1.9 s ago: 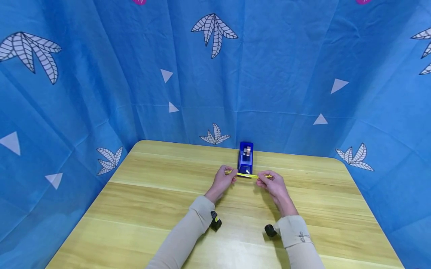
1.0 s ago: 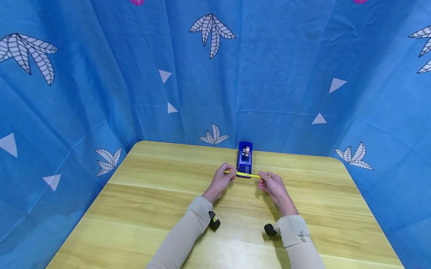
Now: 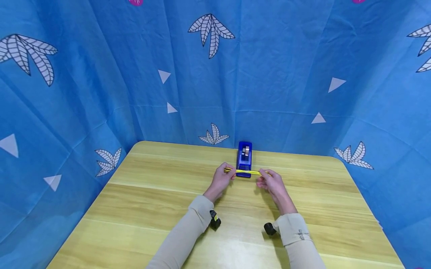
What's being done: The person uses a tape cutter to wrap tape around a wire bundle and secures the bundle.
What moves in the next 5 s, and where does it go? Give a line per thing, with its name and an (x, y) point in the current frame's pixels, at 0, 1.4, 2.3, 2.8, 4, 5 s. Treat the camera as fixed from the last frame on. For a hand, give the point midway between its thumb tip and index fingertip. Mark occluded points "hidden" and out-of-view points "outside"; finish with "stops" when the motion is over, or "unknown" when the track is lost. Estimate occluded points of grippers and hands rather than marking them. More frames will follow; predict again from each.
left hand: (236, 169) (248, 167) stops
right hand: (260, 171) (259, 171) (256, 169) (249, 168) stops

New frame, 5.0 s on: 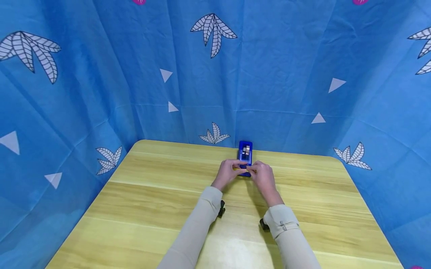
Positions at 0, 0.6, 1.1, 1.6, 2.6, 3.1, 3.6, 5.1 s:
left hand: (247, 166) (247, 166) (247, 166) (247, 167) (242, 172) stops

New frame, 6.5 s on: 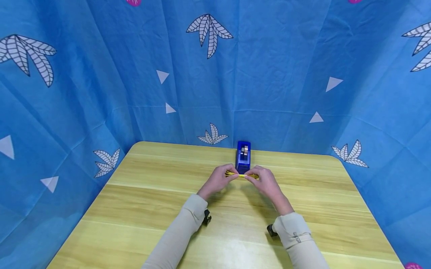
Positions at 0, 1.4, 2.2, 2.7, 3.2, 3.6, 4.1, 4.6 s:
yellow wire bundle: (242, 176) (244, 176) (243, 178) (242, 179) (240, 181) (238, 184) stops
left hand: (240, 175) (236, 174) (234, 176) (231, 177) (230, 181) (228, 181) stops
right hand: (246, 176) (253, 176) (254, 178) (253, 179) (250, 183) (248, 185) stops

